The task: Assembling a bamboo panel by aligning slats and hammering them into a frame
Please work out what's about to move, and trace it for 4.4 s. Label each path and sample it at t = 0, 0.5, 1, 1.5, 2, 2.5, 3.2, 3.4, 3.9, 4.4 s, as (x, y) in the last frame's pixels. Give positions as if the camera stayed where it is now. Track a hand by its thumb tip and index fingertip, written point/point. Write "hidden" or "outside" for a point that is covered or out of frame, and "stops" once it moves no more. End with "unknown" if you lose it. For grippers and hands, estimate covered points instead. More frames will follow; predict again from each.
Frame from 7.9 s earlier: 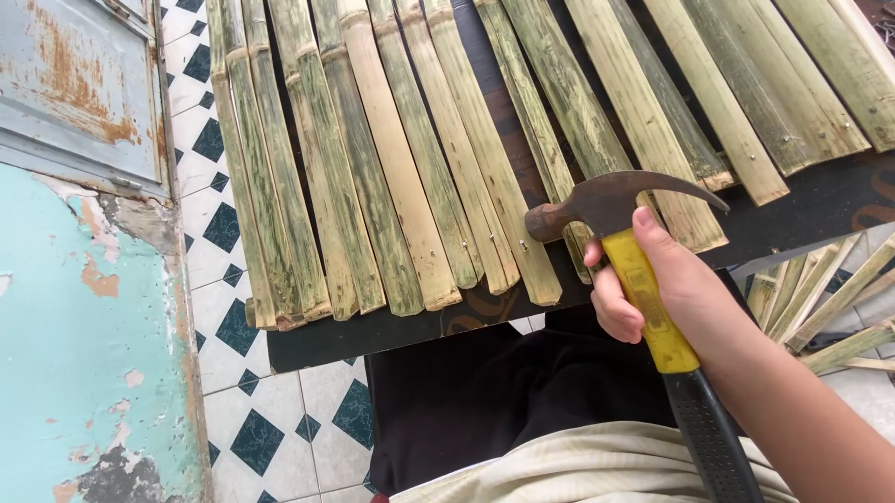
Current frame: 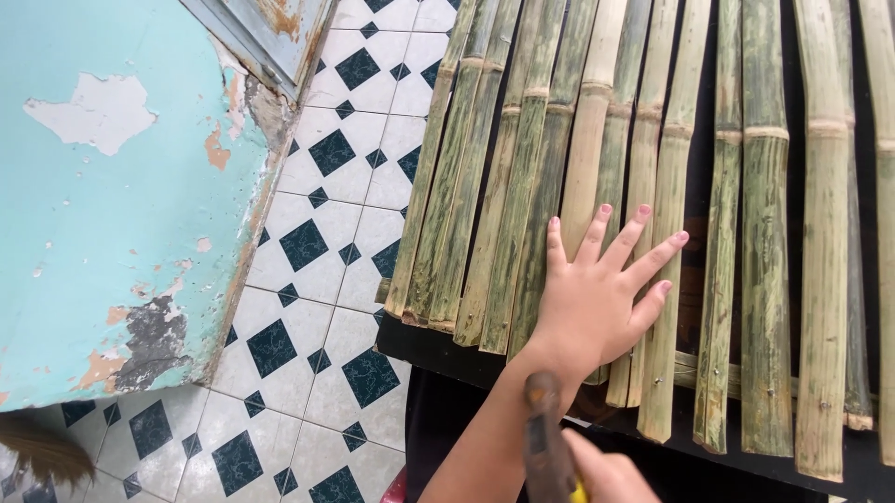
claw hammer with yellow and black handle: (551, 458) (648, 477) (774, 461) (711, 449) (731, 444) (757, 445) (773, 450) (732, 424) (787, 445) (732, 430)
left hand: (669, 288)/(683, 231) (668, 288)/(681, 234) (660, 295)/(682, 240) (684, 307)/(701, 260) (680, 299)/(700, 250) (663, 294)/(695, 242) (632, 298)/(687, 250) (627, 297)/(683, 251) stops
right hand: (535, 491)/(528, 447) (630, 460)/(631, 396) (805, 441)/(769, 431) (679, 454)/(679, 474) (720, 441)/(709, 435) (746, 429)/(686, 443) (750, 483)/(714, 449) (729, 434)/(704, 388) (772, 441)/(725, 402) (738, 428)/(682, 426)

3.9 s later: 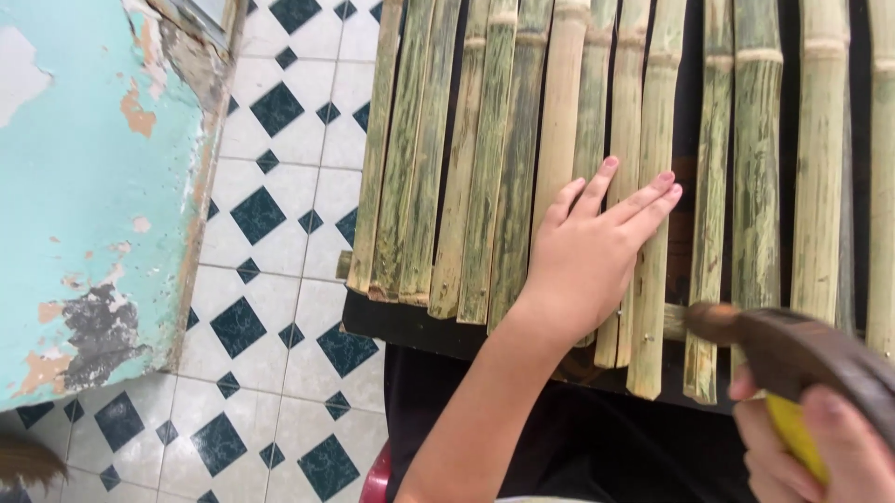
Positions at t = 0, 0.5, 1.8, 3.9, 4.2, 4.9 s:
claw hammer with yellow and black handle: (794, 388) (734, 376) (768, 445) hidden (619, 452) (616, 443)
left hand: (617, 248)/(674, 192) (614, 246)/(670, 188) (619, 238)/(680, 179) (666, 312)/(670, 274) (646, 372)/(664, 288) (617, 350)/(656, 311)
right hand: (781, 387)/(724, 347) (743, 376)/(678, 376) (771, 447)/(709, 421) unknown

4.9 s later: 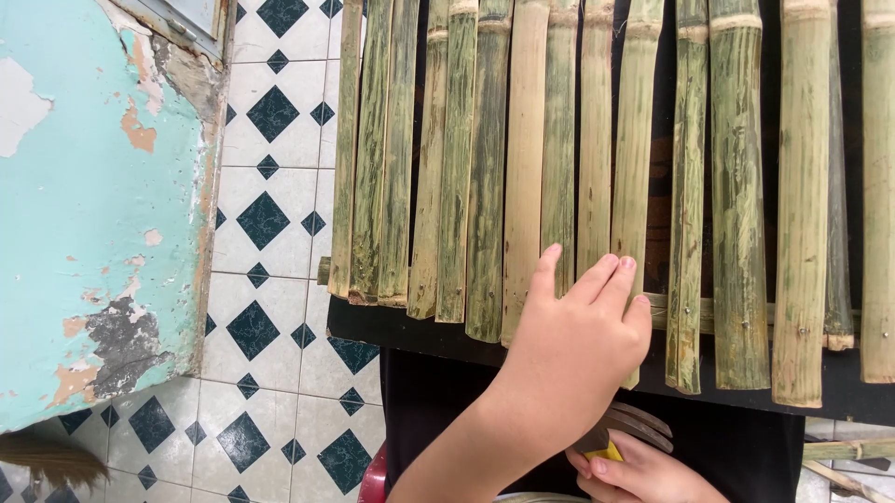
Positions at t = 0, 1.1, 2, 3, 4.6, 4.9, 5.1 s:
claw hammer with yellow and black handle: (610, 433) (602, 433) (598, 432) (594, 430) hidden hidden (726, 413)
left hand: (598, 342)/(635, 301) (591, 336)/(628, 326) (599, 305)/(629, 292) (633, 318)/(621, 319) (639, 310)/(615, 310) stops

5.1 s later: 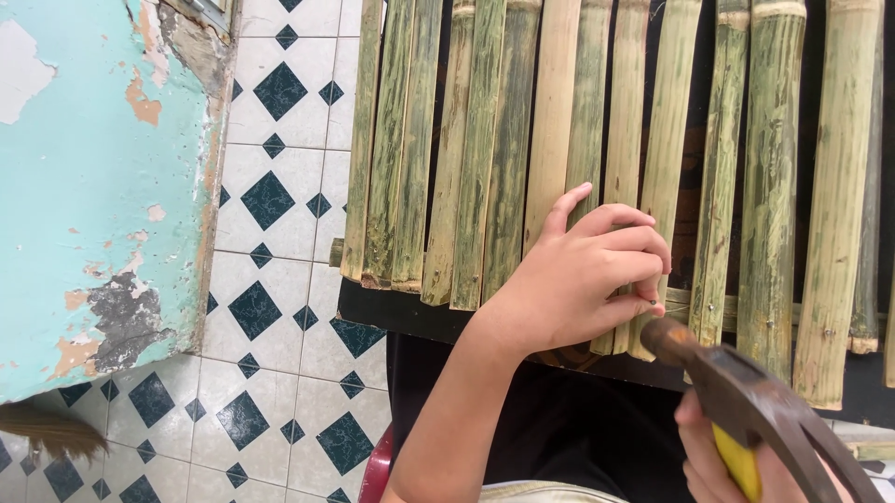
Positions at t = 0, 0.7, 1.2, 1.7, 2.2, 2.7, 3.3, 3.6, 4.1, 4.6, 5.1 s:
claw hammer with yellow and black handle: (741, 412) (727, 375) (733, 374) (725, 368) (707, 368) (727, 373) (767, 377) (762, 375) (733, 364) (734, 364) (755, 370)
left hand: (655, 302)/(637, 304) (644, 291)/(639, 301) (634, 307)/(619, 312) (602, 240)/(627, 249) (594, 243)/(680, 229) (605, 246)/(682, 231) (604, 242)/(675, 233) stops
right hand: (705, 398)/(705, 385) (726, 376)/(656, 376) (719, 365)/(654, 367) (716, 374)/(661, 370) (702, 369)/(643, 373) (716, 375)/(660, 376) (770, 396)/(694, 390) (762, 384)/(693, 372) (733, 358)/(669, 384) (724, 362)/(670, 381) (756, 381)/(679, 369)

